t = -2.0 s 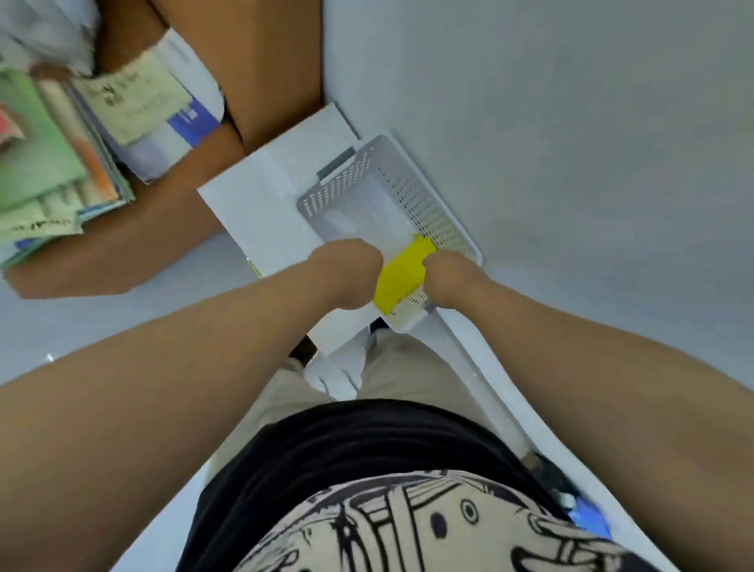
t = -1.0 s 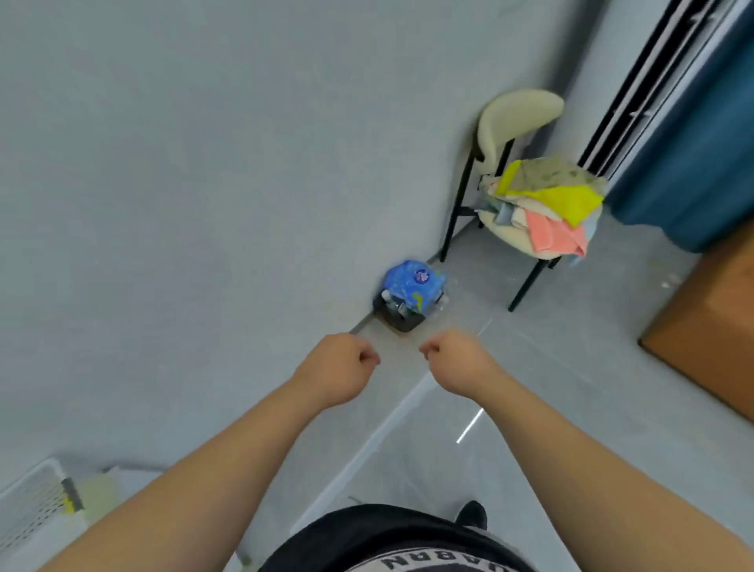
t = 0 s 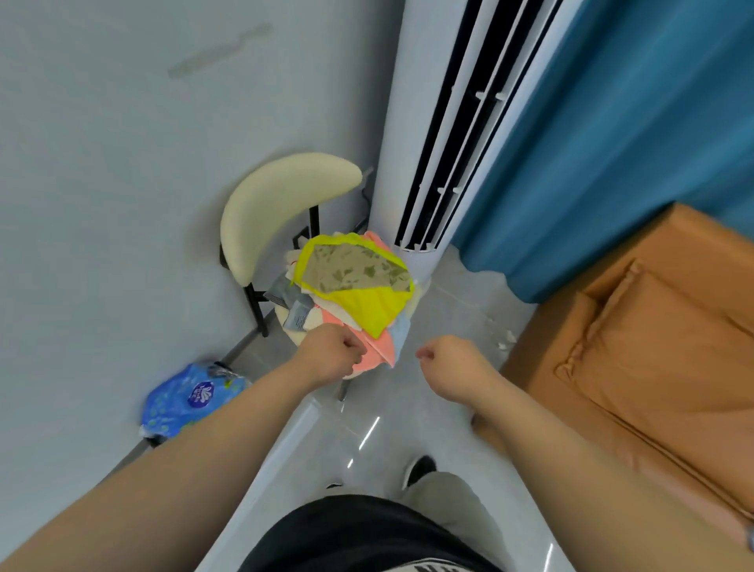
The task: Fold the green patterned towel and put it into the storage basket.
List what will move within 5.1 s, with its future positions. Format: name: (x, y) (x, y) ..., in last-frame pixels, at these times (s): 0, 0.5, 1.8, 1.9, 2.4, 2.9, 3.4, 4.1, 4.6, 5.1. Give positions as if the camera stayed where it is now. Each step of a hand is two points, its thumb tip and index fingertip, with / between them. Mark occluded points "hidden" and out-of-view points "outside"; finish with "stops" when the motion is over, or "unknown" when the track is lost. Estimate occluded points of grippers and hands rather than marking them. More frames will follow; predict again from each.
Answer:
green floral patterned towel: (356, 269) (356, 269) (417, 326) (422, 347) (389, 398) (351, 440) (366, 460) (360, 447) (348, 451) (370, 442)
left hand: (352, 357)/(358, 362) (387, 292)/(392, 294) (456, 332)/(431, 337) (458, 348)/(443, 350) (404, 413)/(405, 412) (360, 466)/(363, 458) (371, 462)/(371, 460) (371, 481)/(364, 462) (355, 504)/(349, 493) (383, 470)/(394, 465)
right hand: (429, 360)/(418, 358) (425, 259)/(432, 254) (441, 305)/(444, 312) (446, 323)/(442, 328) (398, 391)/(396, 399) (355, 416)/(355, 423) (354, 426)/(354, 422) (365, 412)/(369, 417) (357, 409)/(356, 403) (359, 397)/(369, 392)

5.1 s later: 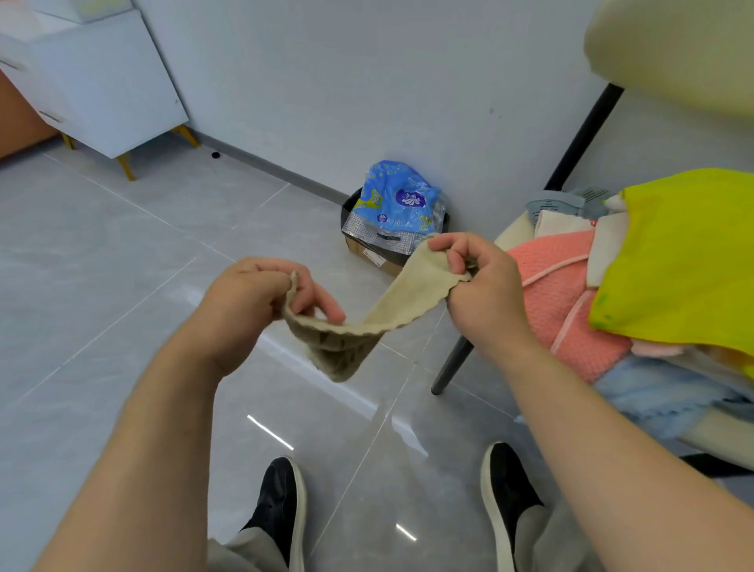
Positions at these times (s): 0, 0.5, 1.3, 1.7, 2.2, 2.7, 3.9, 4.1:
green floral patterned towel: (359, 328) (412, 337) (410, 337) (397, 338) (380, 324) (373, 327) (376, 349) (386, 355)
left hand: (294, 302)/(299, 318) (382, 301)/(387, 296) (390, 302)/(394, 300) (386, 295)/(390, 294) (367, 284)/(371, 278) (348, 275)/(339, 252) (376, 275)/(362, 285) (384, 281)/(368, 292)
right hand: (444, 278)/(461, 273) (409, 305)/(443, 283) (431, 282)/(404, 283) (426, 289)/(391, 276) (442, 318)/(407, 319) (421, 286)/(459, 320) (396, 320)/(398, 309) (398, 312)/(416, 312)

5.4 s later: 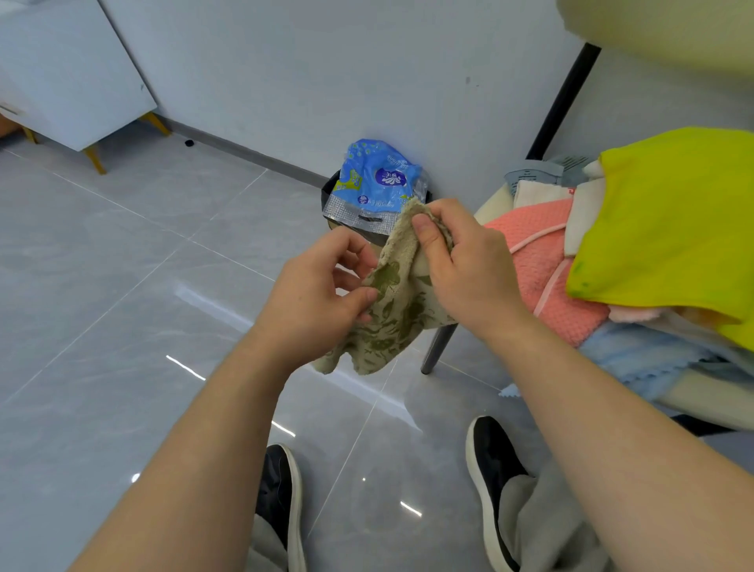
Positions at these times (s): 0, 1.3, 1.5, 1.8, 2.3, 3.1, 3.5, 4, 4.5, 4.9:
green floral patterned towel: (394, 295) (401, 297) (412, 286) (433, 273) (424, 263) (396, 240) (397, 235) (375, 242) (376, 280) (372, 295)
left hand: (367, 293)/(369, 271) (371, 310)/(389, 303) (375, 307)/(384, 305) (373, 316)/(385, 312) (344, 287)/(337, 298) (287, 263)/(288, 238) (279, 236)/(274, 240) (224, 196)/(226, 206) (262, 241)/(244, 235) (260, 257)/(285, 249)
right hand: (420, 213)/(419, 220) (433, 206)/(432, 213) (463, 185)/(461, 195) (496, 171)/(489, 183) (539, 163)/(527, 178) (527, 171)/(515, 175) (542, 170)/(529, 174) (534, 165)/(523, 174) (497, 200)/(493, 207) (478, 216)/(479, 208)

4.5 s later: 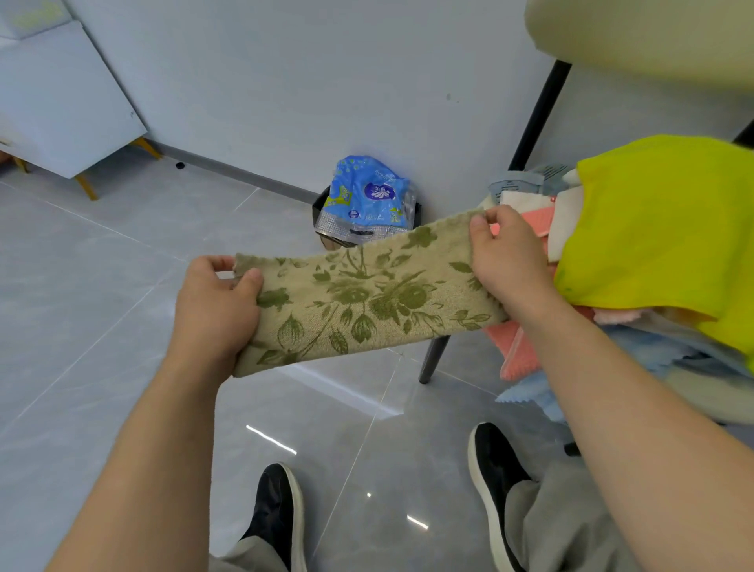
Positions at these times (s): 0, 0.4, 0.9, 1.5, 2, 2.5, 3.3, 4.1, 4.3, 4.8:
green floral patterned towel: (368, 295) (365, 309) (366, 302) (370, 309) (361, 332) (371, 348) (355, 357) (360, 354) (364, 347) (370, 345)
left hand: (255, 262)/(238, 257) (254, 278)/(278, 269) (288, 293)/(298, 274) (305, 342)/(304, 281) (340, 352)/(344, 275) (377, 313)/(354, 261) (325, 346)/(372, 323) (319, 339)/(352, 331) (329, 327)/(329, 335) (351, 321)/(333, 325)
right hand: (480, 212)/(477, 219) (463, 228)/(464, 220) (429, 252)/(428, 229) (438, 262)/(437, 228) (394, 305)/(360, 281) (380, 327)/(363, 282) (385, 327)/(378, 323) (384, 325)/(382, 322) (392, 318)/(389, 313) (413, 308)/(405, 304)

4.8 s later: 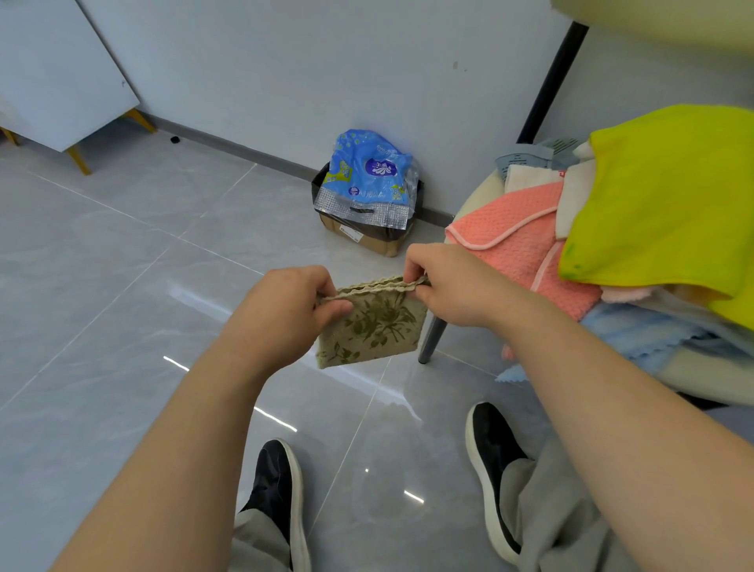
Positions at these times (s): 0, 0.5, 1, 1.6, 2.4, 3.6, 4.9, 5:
green floral patterned towel: (370, 322) (363, 313) (356, 347) (358, 302) (352, 283) (354, 284) (359, 308) (359, 314)
left hand: (351, 297)/(332, 301) (306, 284)/(316, 282) (285, 351)/(296, 338) (305, 286)/(301, 281) (320, 252)/(326, 263) (324, 309)/(324, 262) (342, 317)/(335, 281) (341, 326)/(338, 289)
right hand: (414, 286)/(406, 281) (397, 279)/(389, 276) (391, 306)/(382, 306) (390, 269)/(396, 264) (383, 266)/(373, 250) (376, 246)/(389, 223) (379, 277)/(378, 228) (382, 297)/(367, 241)

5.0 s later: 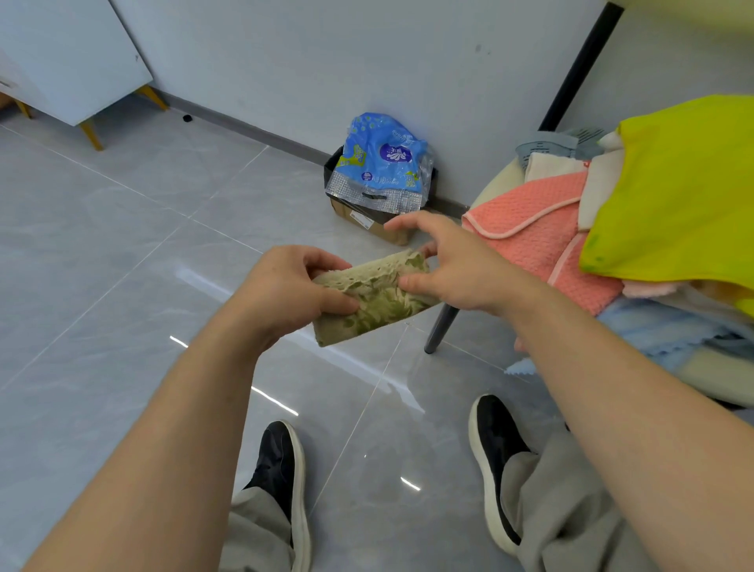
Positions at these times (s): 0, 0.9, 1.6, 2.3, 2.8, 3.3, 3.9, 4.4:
green floral patterned towel: (372, 298) (370, 293) (328, 383) outside outside outside outside outside
left hand: (355, 310)/(353, 272) (331, 304)/(327, 285) (296, 401)/(299, 375) outside outside outside outside outside
right hand: (397, 282)/(383, 225) (406, 306)/(412, 294) (351, 381)/(359, 360) outside outside outside outside outside

